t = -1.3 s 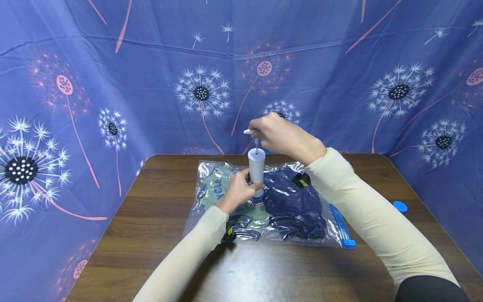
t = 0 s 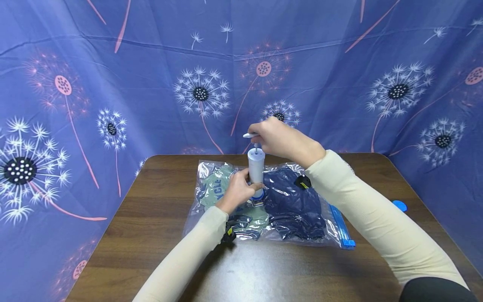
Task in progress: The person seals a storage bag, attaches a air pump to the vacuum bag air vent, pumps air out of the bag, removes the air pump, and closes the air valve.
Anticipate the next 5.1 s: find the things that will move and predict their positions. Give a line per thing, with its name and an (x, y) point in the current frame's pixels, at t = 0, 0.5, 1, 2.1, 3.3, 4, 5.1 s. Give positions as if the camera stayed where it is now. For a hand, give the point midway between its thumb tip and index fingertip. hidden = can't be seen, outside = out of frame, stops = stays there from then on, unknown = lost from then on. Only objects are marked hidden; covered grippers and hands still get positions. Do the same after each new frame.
right hand: (256, 139) (256, 147) (255, 149) (255, 147) (253, 97) (254, 144) (254, 151)

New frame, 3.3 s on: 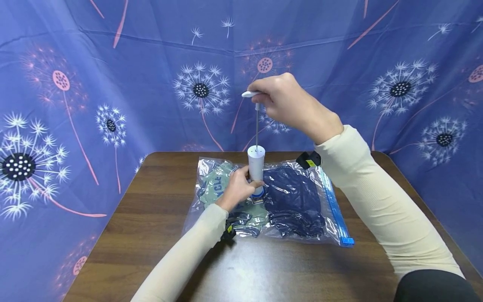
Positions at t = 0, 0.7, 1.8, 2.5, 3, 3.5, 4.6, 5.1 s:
left hand: (265, 178) (265, 178) (266, 178) (265, 178) (266, 177) (265, 178) (264, 177) (242, 201)
right hand: (255, 94) (255, 141) (254, 149) (257, 141) (255, 119) (255, 107) (253, 144) (254, 144)

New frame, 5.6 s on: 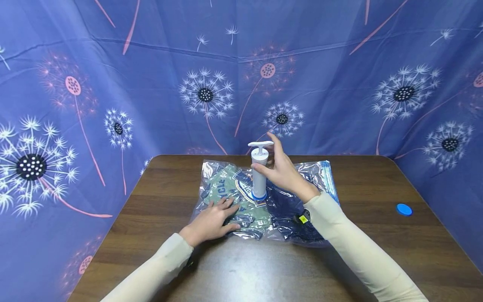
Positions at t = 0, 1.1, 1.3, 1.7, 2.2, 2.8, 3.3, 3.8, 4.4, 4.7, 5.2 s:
left hand: (244, 217) (246, 219) (246, 219) (246, 220) (245, 219) (253, 193) (262, 182) stops
right hand: (264, 148) (260, 161) (260, 160) (260, 160) (261, 159) stops

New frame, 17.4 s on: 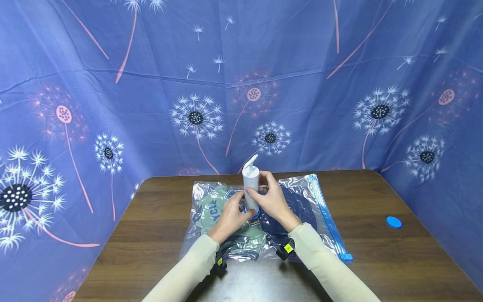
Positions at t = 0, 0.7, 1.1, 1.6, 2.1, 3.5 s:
white hand air pump: (251, 188) (252, 188) (254, 187) (296, 173) (348, 175) (351, 187)
left hand: (256, 204) (237, 234) stops
right hand: (256, 182) (256, 181) (260, 178) (306, 162) (358, 164) (382, 188)

